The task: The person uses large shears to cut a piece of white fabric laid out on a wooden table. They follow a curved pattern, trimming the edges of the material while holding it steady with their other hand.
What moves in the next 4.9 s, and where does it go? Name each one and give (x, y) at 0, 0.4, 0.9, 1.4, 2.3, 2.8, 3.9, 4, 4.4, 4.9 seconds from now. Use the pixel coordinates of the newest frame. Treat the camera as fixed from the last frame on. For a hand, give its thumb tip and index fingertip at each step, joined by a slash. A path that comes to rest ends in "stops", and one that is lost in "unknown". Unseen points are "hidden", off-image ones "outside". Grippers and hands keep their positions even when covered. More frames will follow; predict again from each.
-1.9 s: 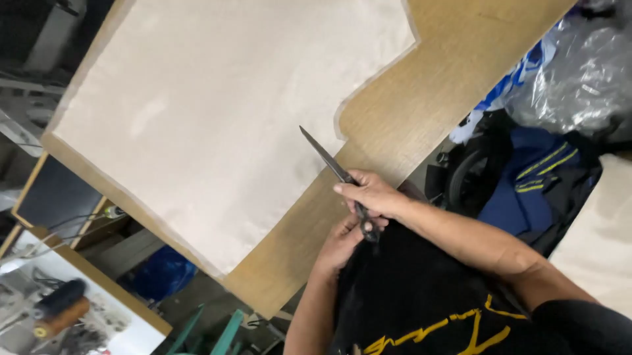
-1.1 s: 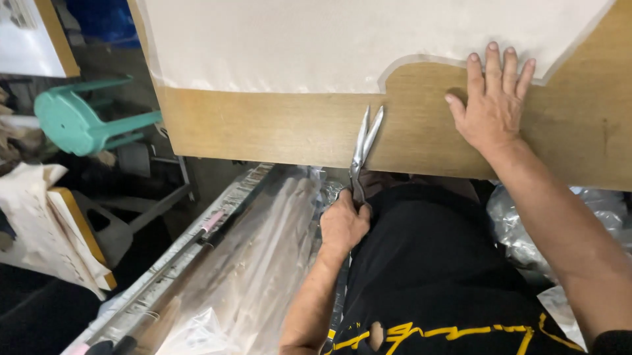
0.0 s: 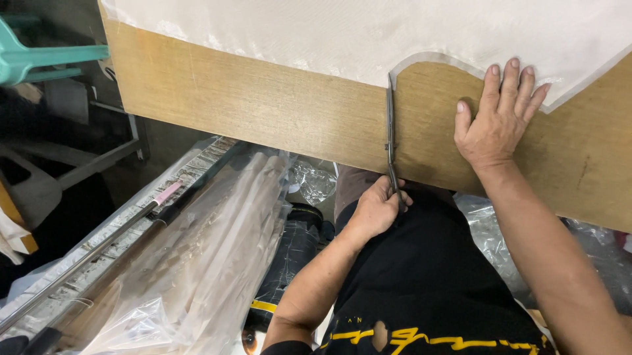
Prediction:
large metal shears: (391, 146) (388, 146) (341, 134) (325, 127) (334, 122) (337, 113) (345, 84) (344, 82) (345, 69) (343, 50)
left hand: (397, 195)/(405, 186) (391, 198)/(401, 189) (328, 183)/(319, 181) (308, 174)/(299, 168) (308, 167)/(301, 162) (313, 156)/(307, 152) (313, 121)/(301, 119) (312, 118)/(297, 114) (307, 97)/(302, 97) (304, 70)/(301, 73)
right hand: (463, 99)/(495, 66) (462, 100)/(496, 67) (385, 100)/(388, 75) (385, 98)/(389, 75) (386, 97)/(392, 75) (388, 94)/(395, 76) (388, 89)/(397, 72) (387, 89)/(397, 73) (385, 92)/(396, 75) (384, 92)/(388, 72)

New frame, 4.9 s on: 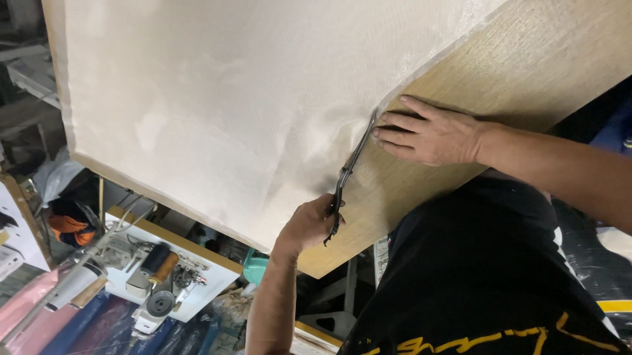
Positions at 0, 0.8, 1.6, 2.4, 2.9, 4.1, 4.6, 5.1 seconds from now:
large metal shears: (347, 172) (339, 155) (342, 141) (354, 126) (362, 120) (383, 103) (395, 95) (411, 83)
left hand: (342, 217)/(346, 209) (324, 199)/(325, 197) (324, 186)/(324, 187) (333, 170)/(332, 171) (338, 163)/(338, 163) (359, 150)/(355, 150) (369, 142)/(366, 143) (387, 132)/(383, 135)
right hand: (397, 152)/(382, 142) (398, 151)/(382, 142) (399, 152)/(382, 144) (400, 150)/(383, 143) (399, 154)/(381, 145) (433, 103)/(419, 87) (438, 102)/(422, 86) (439, 103)/(423, 87)

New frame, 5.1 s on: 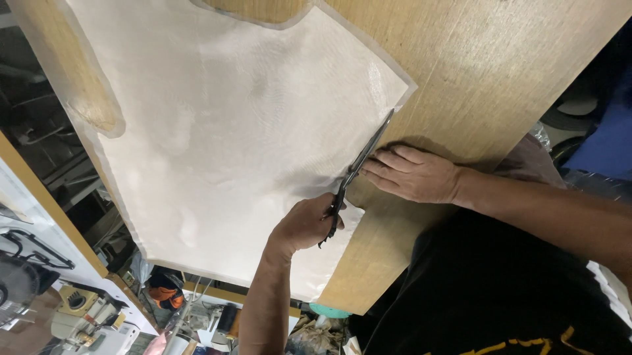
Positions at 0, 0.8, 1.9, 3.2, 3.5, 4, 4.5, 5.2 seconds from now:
large metal shears: (353, 172) (357, 162) (373, 152) (363, 220) (373, 207) (375, 174) (371, 169) (371, 169)
left hand: (342, 219)/(344, 217) (347, 212)/(346, 210) (367, 203)/(362, 204) (364, 268)/(358, 260) (366, 254)/(363, 256) (361, 223)/(354, 226) (349, 218)/(350, 217) (347, 215)/(353, 215)
right hand: (380, 182)/(363, 171) (415, 118)/(410, 96) (450, 81)/(443, 62) (499, 150)/(494, 138) (400, 90)/(376, 75) (396, 95)/(371, 73) (389, 98)/(371, 70) (389, 99)/(370, 70)

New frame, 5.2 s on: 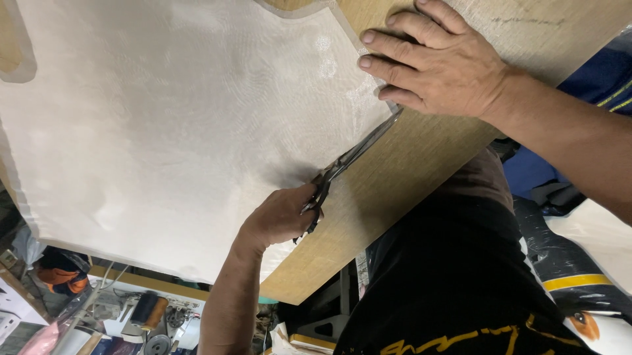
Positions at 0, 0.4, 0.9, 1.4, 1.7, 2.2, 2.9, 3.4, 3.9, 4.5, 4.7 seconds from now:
large metal shears: (341, 166) (340, 166) (369, 195) (426, 181) (436, 169) (434, 155) (434, 154) (434, 156) (429, 146) (426, 142) (426, 142)
left hand: (310, 211)/(316, 212) (308, 211)/(314, 214) (360, 253)/(359, 243) (464, 234)/(451, 226) (478, 218)/(468, 202) (476, 206)/(468, 184) (473, 206)/(472, 183) (469, 208)/(472, 186) (468, 200)/(473, 177) (465, 193)/(466, 170) (465, 194)/(463, 167)
right hand: (374, 96)/(362, 61) (373, 99)/(361, 62) (385, 89)/(367, 60) (425, 89)/(418, 86) (422, 108)/(422, 102) (416, 109)/(417, 108) (425, 100)/(433, 89) (416, 101)/(421, 30) (418, 100)/(421, 24) (411, 92)/(414, 10) (414, 84)/(419, 3)

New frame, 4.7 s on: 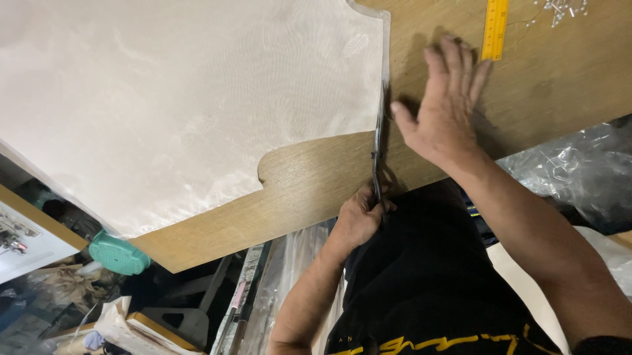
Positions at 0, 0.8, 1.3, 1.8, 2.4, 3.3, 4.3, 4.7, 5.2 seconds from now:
large metal shears: (376, 155) (377, 154) (377, 143) (378, 131) (381, 111) (381, 97) (244, 202) (151, 168) (89, 171)
white fabric piece: (197, 94) (197, 94) (197, 94) (197, 94) (197, 94) (197, 94) (197, 94) (197, 94) (200, 134)
left hand: (385, 205)/(391, 186) (382, 205)/(392, 191) (383, 195)/(394, 188) (386, 186)/(396, 183) (384, 171)/(399, 159) (388, 154)/(401, 146) (284, 228)/(276, 216) (193, 197)/(179, 197) (127, 193)/(111, 193)
right hand: (392, 106)/(427, 49) (385, 97)/(423, 34) (387, 99)/(423, 33) (389, 100)/(422, 36) (391, 100)/(423, 35) (391, 99)/(424, 34) (413, 215)/(406, 202) (362, 225)/(354, 208) (311, 213)/(322, 175)

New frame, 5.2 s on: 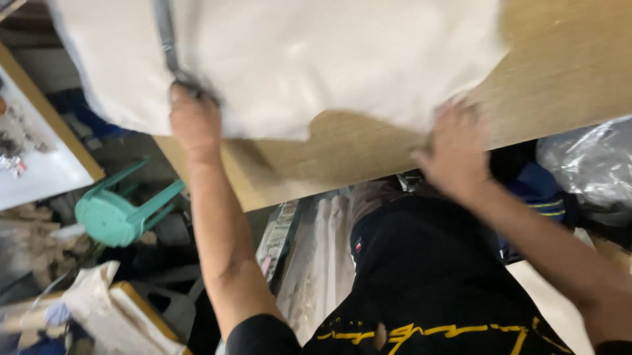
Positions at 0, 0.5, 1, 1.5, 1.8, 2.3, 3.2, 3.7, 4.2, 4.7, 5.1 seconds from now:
large metal shears: (172, 54) (341, 141) (458, 177) (493, 149) (496, 147) (492, 148) (487, 147) (478, 147) (465, 147) (447, 145) (435, 142)
white fabric piece: (286, 59) (273, 66) (398, 95) stops
left hand: (202, 97)/(185, 91) (350, 183)/(342, 175) (488, 224)/(473, 228) (529, 190)/(535, 182) (536, 184)/(532, 169) (537, 185)/(532, 174) (529, 183)/(524, 173) (514, 185)/(510, 183) (492, 186)/(488, 188) (460, 188)/(454, 190) (444, 185)/(439, 184)
right hand: (412, 154)/(446, 103) (439, 114)/(439, 78) (466, 89)/(453, 59) (475, 85)/(460, 60) (474, 84)/(461, 59) (481, 107)/(465, 93) (477, 101)/(463, 90) (479, 96)/(465, 88) (478, 94)/(466, 88) stops

